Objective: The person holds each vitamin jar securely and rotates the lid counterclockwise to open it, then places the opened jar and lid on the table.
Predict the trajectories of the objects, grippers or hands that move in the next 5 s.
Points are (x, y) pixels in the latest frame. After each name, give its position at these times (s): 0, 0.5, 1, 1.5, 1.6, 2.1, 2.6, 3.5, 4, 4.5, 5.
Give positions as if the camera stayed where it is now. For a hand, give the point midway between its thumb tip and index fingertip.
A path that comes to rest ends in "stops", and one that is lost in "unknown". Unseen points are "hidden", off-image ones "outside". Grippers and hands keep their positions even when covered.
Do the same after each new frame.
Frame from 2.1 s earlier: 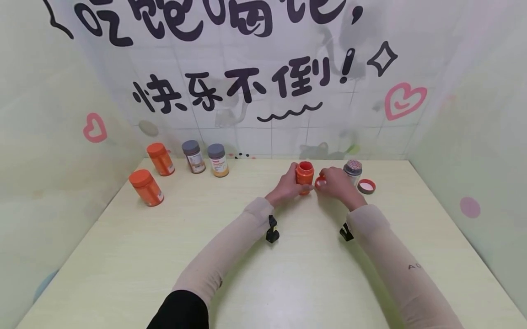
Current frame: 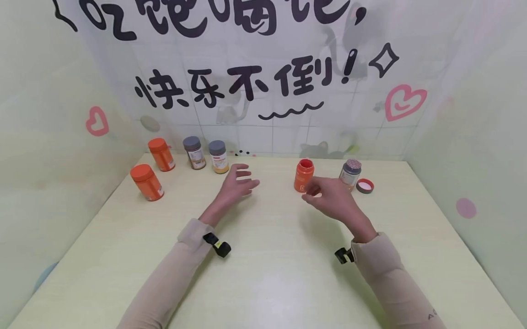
orange vitamin jar with lid: (147, 182) (147, 182) (147, 182) (146, 181) (146, 180) (154, 180) (176, 179) (237, 188) (260, 202) (277, 212) (285, 216)
left hand: (245, 173) (201, 159) (138, 149) (140, 169) (142, 172) (152, 174) (177, 175) (238, 186) (263, 202) (277, 216) (284, 224)
right hand: (297, 196) (290, 202) (286, 207) (277, 210) (277, 210) (279, 209) (280, 209) (281, 207) (280, 204) (276, 204) (279, 211)

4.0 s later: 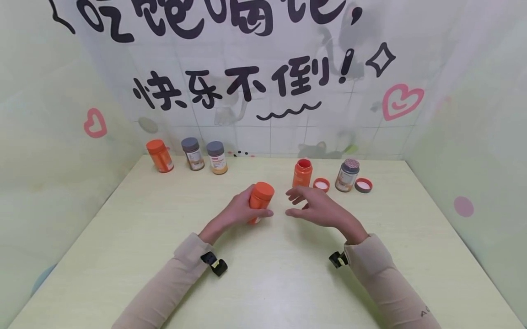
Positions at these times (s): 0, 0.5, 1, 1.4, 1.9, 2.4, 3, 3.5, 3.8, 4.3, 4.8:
orange vitamin jar with lid: (259, 202) (275, 212) (283, 216) stops
left hand: (261, 202) (275, 216) (282, 224) (284, 226) (282, 224) stops
right hand: (278, 204) (274, 204) (277, 211) (281, 212) (282, 213) (280, 214) (282, 211) stops

